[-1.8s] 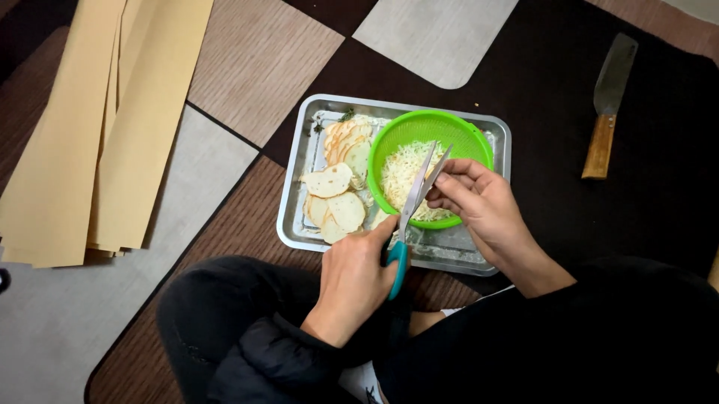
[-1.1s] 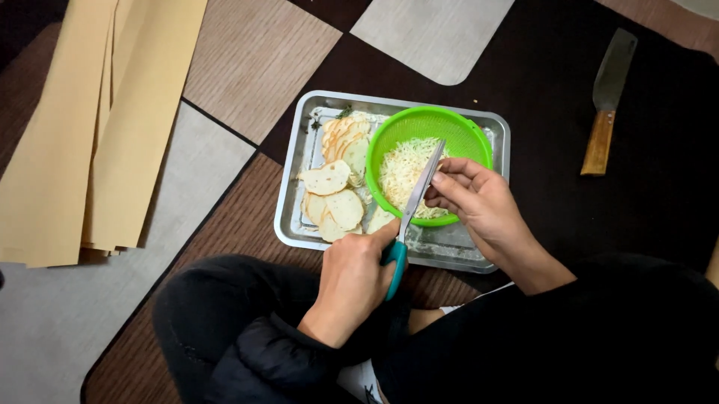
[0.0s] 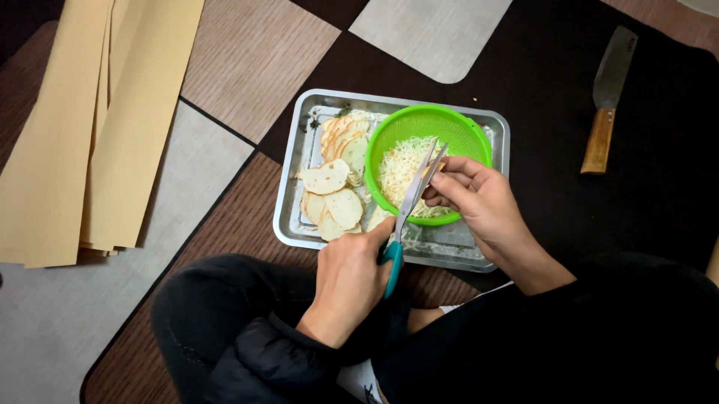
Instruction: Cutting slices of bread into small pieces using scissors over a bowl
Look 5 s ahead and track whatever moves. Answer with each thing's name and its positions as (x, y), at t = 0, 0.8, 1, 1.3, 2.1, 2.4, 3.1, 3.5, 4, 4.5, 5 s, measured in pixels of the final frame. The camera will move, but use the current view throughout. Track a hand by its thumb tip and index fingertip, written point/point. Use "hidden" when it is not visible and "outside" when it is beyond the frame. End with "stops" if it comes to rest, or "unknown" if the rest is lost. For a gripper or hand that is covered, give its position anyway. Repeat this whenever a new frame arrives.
teal-handled scissors: (401, 219) (403, 262) (446, 342) (477, 363) (397, 270) (386, 246) (395, 226) (396, 227) (391, 225) (393, 227) (398, 229)
small piece of sliced bread: (435, 169) (446, 209) (492, 291) (528, 341) (428, 234) (422, 208) (426, 183) (424, 184) (428, 179) (423, 178) (430, 179)
left hand: (396, 259)/(393, 224) (394, 299)/(399, 277) (438, 362)/(442, 350) (441, 364)/(443, 347) (399, 306)/(391, 275) (383, 284)/(377, 251) (384, 264)/(383, 227) (383, 267)/(389, 230) (384, 264)/(381, 228) (380, 268)/(383, 229) (380, 277)/(393, 233)
right hand: (436, 177)/(434, 164) (448, 222)/(444, 209) (496, 297)/(492, 289) (528, 346)/(526, 341) (433, 241)/(430, 234) (427, 217)/(422, 211) (434, 190)/(427, 181) stops

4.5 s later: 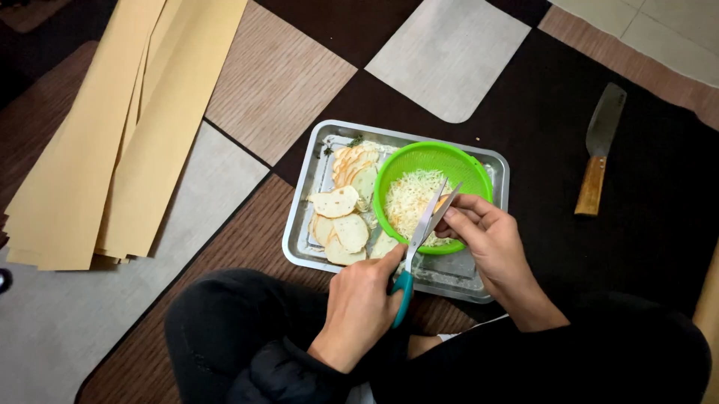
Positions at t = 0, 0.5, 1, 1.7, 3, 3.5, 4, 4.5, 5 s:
small piece of sliced bread: (442, 203) (447, 204) (445, 196) (445, 199) (442, 205) (443, 206) (450, 205) (449, 202) (461, 191)
right hand: (450, 216)/(440, 202) (451, 213)/(442, 203) (452, 211)/(442, 198) (450, 212)/(441, 199) (448, 215)/(445, 209) (447, 216)/(443, 209) (459, 202)/(448, 200) (455, 209)/(448, 195) (465, 201)/(453, 188)

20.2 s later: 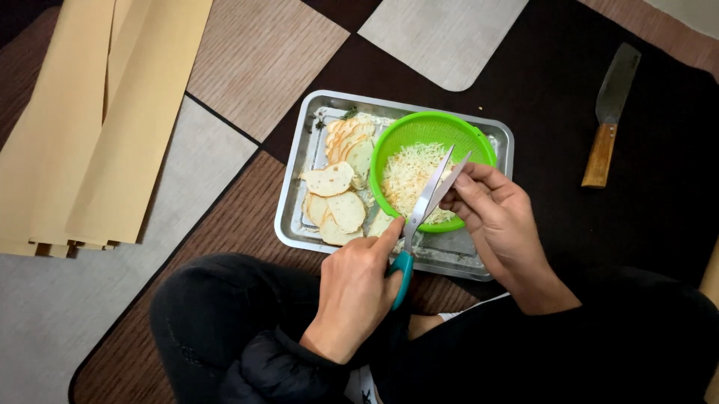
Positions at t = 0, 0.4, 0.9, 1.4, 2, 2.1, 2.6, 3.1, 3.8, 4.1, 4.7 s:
left hand: (397, 272)/(399, 221) (396, 273)/(401, 225) (398, 270)/(403, 220) (397, 267)/(397, 222) (397, 276)/(405, 230) (396, 279)/(406, 231) (398, 268)/(398, 222) (397, 272)/(404, 225) (396, 278)/(412, 233) (395, 267)/(401, 219) (398, 262)/(397, 221)

